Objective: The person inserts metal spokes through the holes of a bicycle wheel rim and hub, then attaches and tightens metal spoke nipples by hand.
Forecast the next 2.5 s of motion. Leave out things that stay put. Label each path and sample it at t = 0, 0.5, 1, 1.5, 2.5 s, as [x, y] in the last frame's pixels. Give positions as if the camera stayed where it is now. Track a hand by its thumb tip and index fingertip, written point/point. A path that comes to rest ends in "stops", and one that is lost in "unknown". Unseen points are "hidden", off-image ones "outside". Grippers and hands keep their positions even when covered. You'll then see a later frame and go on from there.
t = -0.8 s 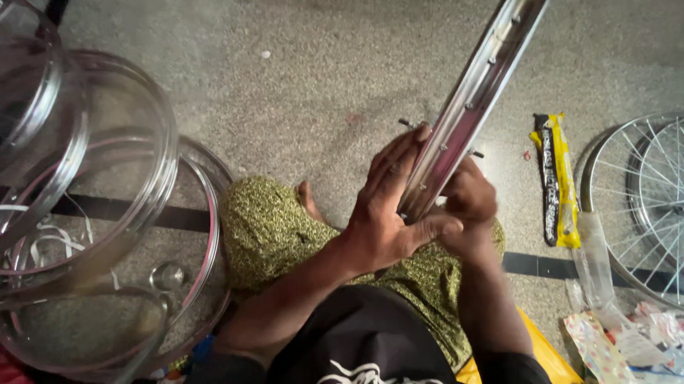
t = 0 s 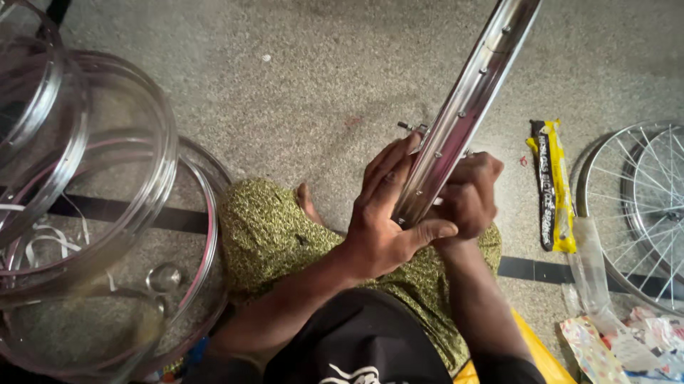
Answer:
chrome spoked bicycle wheel: [466, 112] [467, 121] [456, 118] [449, 112] [442, 116]
left hand: [451, 236]/[413, 145] [444, 229]/[412, 159] [438, 227]/[404, 156] [447, 217]/[410, 134] [444, 224]/[401, 143]
right hand: [407, 184]/[427, 173] [447, 165]/[454, 160] [428, 176]/[424, 157] [423, 185]/[423, 165] [394, 186]/[410, 155]

